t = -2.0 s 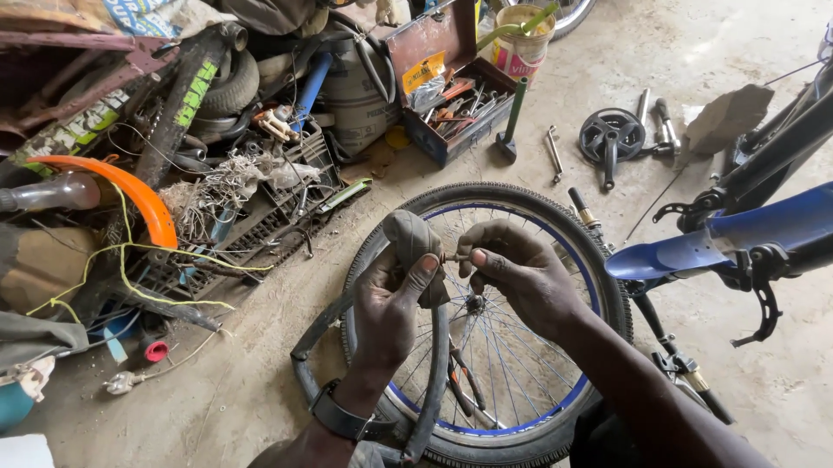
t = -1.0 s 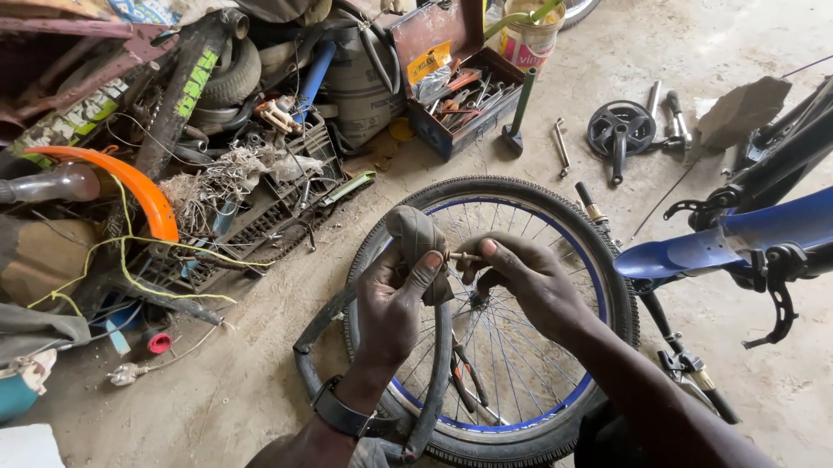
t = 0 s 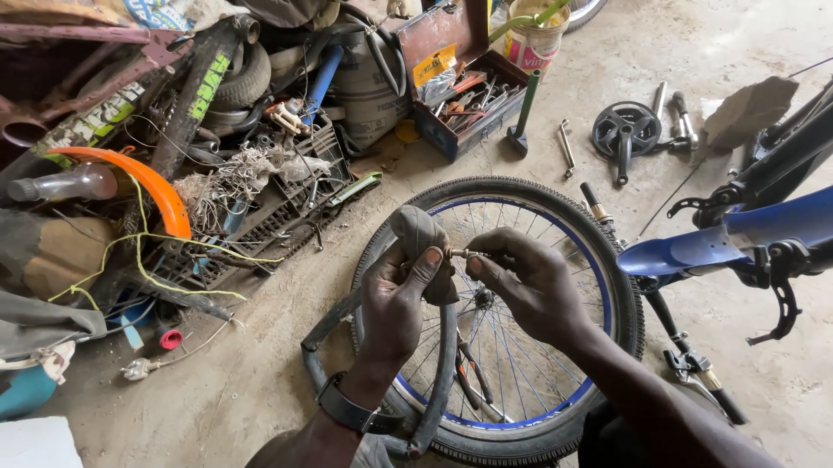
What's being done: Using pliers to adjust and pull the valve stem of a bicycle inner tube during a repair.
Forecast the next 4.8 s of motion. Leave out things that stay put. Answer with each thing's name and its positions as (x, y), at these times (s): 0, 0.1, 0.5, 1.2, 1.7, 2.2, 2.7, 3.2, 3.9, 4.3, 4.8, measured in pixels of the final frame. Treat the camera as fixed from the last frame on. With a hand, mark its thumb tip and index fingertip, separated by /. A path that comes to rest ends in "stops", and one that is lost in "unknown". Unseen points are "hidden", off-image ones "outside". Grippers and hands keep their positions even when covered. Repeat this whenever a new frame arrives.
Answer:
right hand: (473, 262)/(466, 249) (468, 263)/(463, 252) (463, 270)/(464, 254) (470, 251)/(462, 250) (470, 254)/(466, 251) (469, 263)/(470, 247) (462, 269)/(470, 227) (463, 267)/(465, 241) (460, 269)/(467, 228) (464, 262)/(466, 237) (456, 269)/(464, 236)

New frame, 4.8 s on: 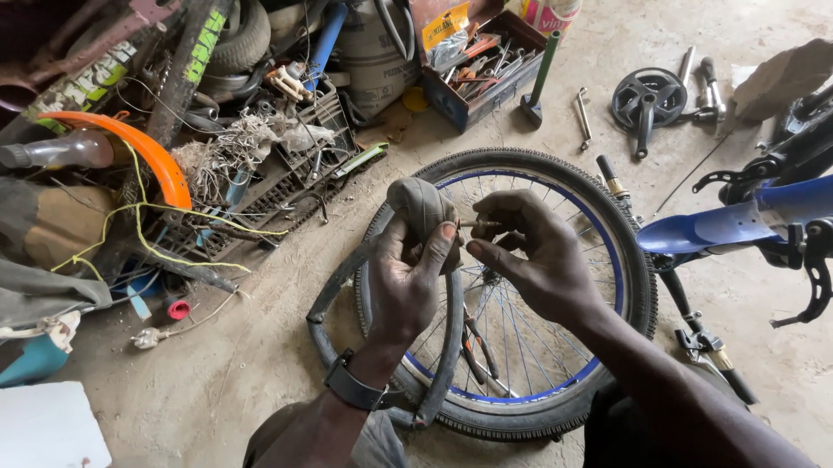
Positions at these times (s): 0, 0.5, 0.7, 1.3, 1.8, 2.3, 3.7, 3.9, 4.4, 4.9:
grey rubber bicycle inner tube: (452, 263) (457, 265) (469, 265) (472, 263) (466, 263) (443, 219) stops
left hand: (443, 226)/(440, 227) (456, 231)/(453, 215) (467, 235)/(458, 214) (474, 229)/(468, 214) (473, 229)/(466, 210) (474, 231)/(466, 213) (473, 230)/(468, 224) (472, 231)/(464, 226) (472, 232)/(467, 225) (473, 231)/(468, 220)
right hand: (467, 247)/(475, 210) (482, 235)/(488, 216) (493, 232)/(493, 234) (501, 240)/(508, 217) (503, 227)/(494, 225) (499, 227)/(498, 249) (493, 238)/(497, 227) (498, 226)/(495, 221) (492, 238)/(496, 228) (494, 229)/(496, 237)

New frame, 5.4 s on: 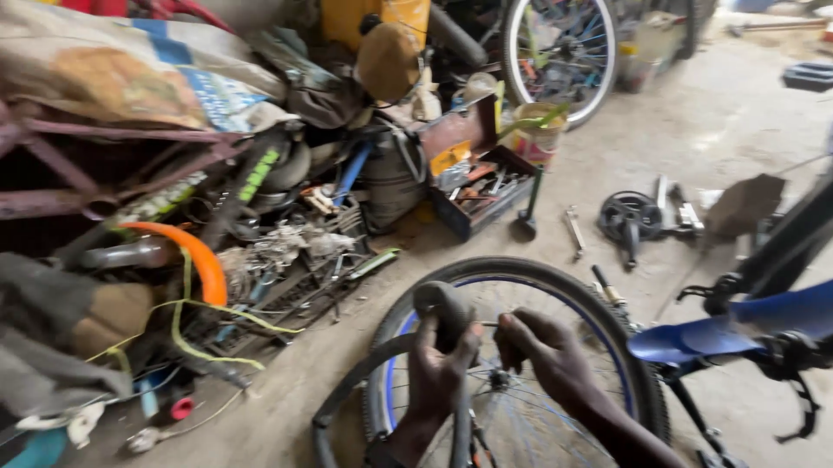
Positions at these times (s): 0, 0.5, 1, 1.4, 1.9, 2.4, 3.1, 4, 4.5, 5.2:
left hand: (479, 327)/(467, 328) (482, 331)/(474, 317) (484, 332)/(475, 314) (482, 330)/(474, 321) (469, 336)/(458, 319) (475, 328)/(464, 311) (476, 329)/(471, 317) (480, 329)/(473, 321) (480, 330)/(474, 318) (472, 319)/(463, 314)
right hand: (504, 317)/(504, 352) (508, 323)/(499, 348) (508, 322)/(505, 353) (499, 336)/(497, 320) (499, 333)/(503, 327) (511, 319)/(508, 318) (507, 318)/(510, 336) (509, 315)/(512, 339) (505, 327)/(507, 330) (513, 304)/(507, 318)

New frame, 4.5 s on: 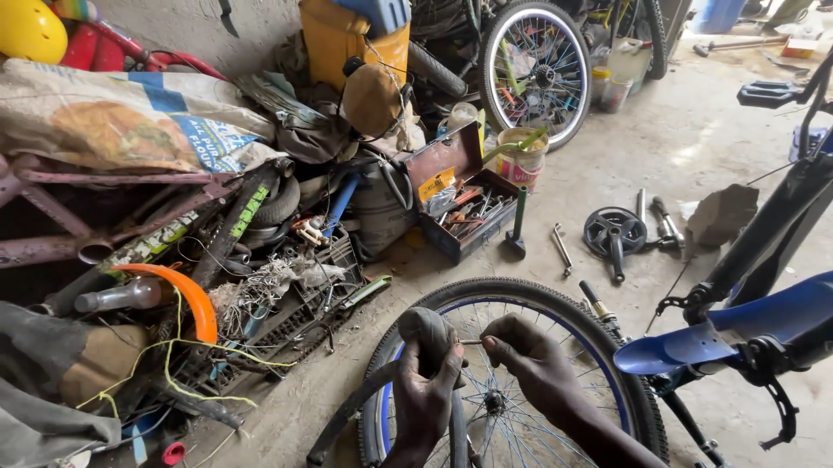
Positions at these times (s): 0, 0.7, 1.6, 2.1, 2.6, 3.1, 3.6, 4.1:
grey rubber bicycle inner tube: (431, 339) (433, 333) (433, 356) (445, 398) (454, 387) (444, 379) (424, 365) (357, 357)
left hand: (459, 348)/(454, 336) (451, 337)/(443, 334) (436, 334)/(438, 330) (433, 356)/(438, 351) (455, 357)/(449, 343) (446, 350)/(436, 333) (389, 340)/(381, 331) (378, 355)/(352, 351)
right hand: (483, 343)/(486, 346) (490, 321)/(485, 335) (474, 337)/(470, 342) (449, 360)/(449, 356) (470, 359)/(465, 353) (471, 336)/(467, 353) (472, 358)/(475, 366) (466, 403)/(458, 405)

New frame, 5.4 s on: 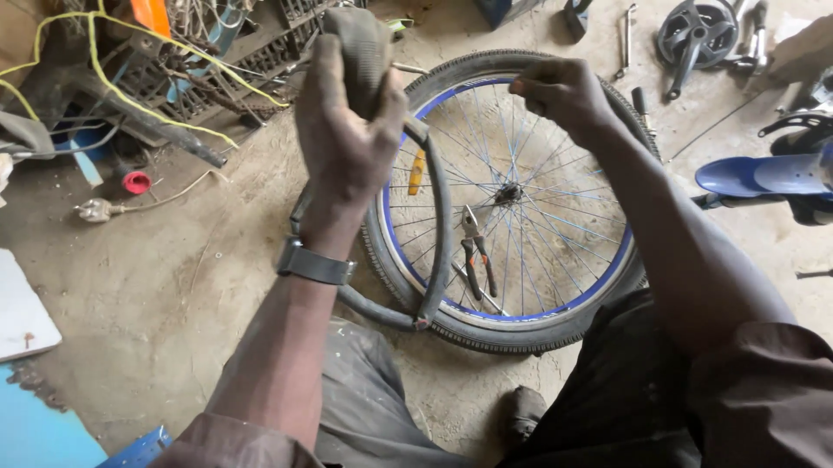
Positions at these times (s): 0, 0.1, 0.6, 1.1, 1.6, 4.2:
grey rubber bicycle inner tube: (416, 130) (407, 128) (410, 79) (427, 105) (491, 116) hidden
left hand: (393, 73)/(365, 47) (378, 67)/(337, 33) (426, 78)/(406, 62) (444, 124)/(427, 88) (517, 141)/(498, 127) unknown
right hand: (511, 88)/(516, 95) (600, 79)/(594, 76) (492, 193)/(489, 194) (476, 197)/(478, 197) (514, 116)/(511, 126) unknown

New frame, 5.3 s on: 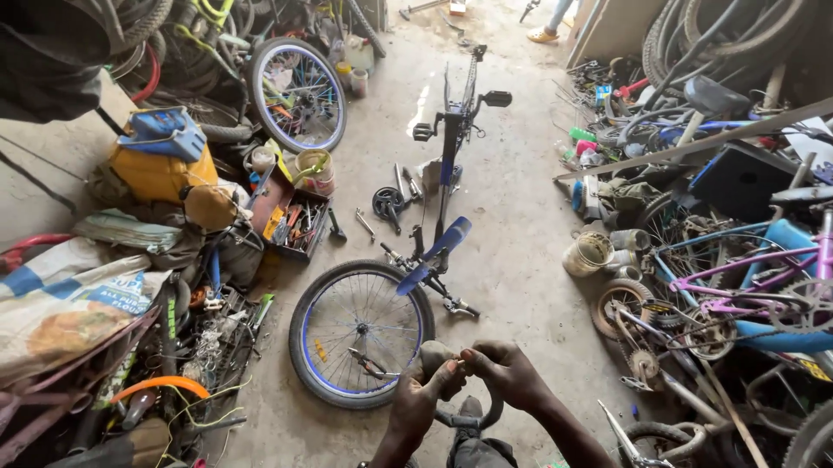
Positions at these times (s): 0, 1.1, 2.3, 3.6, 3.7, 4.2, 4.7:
grey rubber bicycle inner tube: (437, 363) (366, 359) (382, 357) (419, 357) (424, 355) (506, 318) (601, 282)
left hand: (452, 363)/(463, 365) (383, 355)/(388, 364) (394, 361)/(404, 361) (431, 366)/(435, 374) (437, 362)/(444, 366) (513, 330)/(517, 329) (603, 269)/(605, 274)
right hand: (462, 355)/(469, 374) (392, 352)/(405, 372) (404, 356)/(402, 370) (441, 359)/(437, 375) (448, 354)/(448, 372) (537, 314)/(538, 333) (621, 294)/(605, 285)

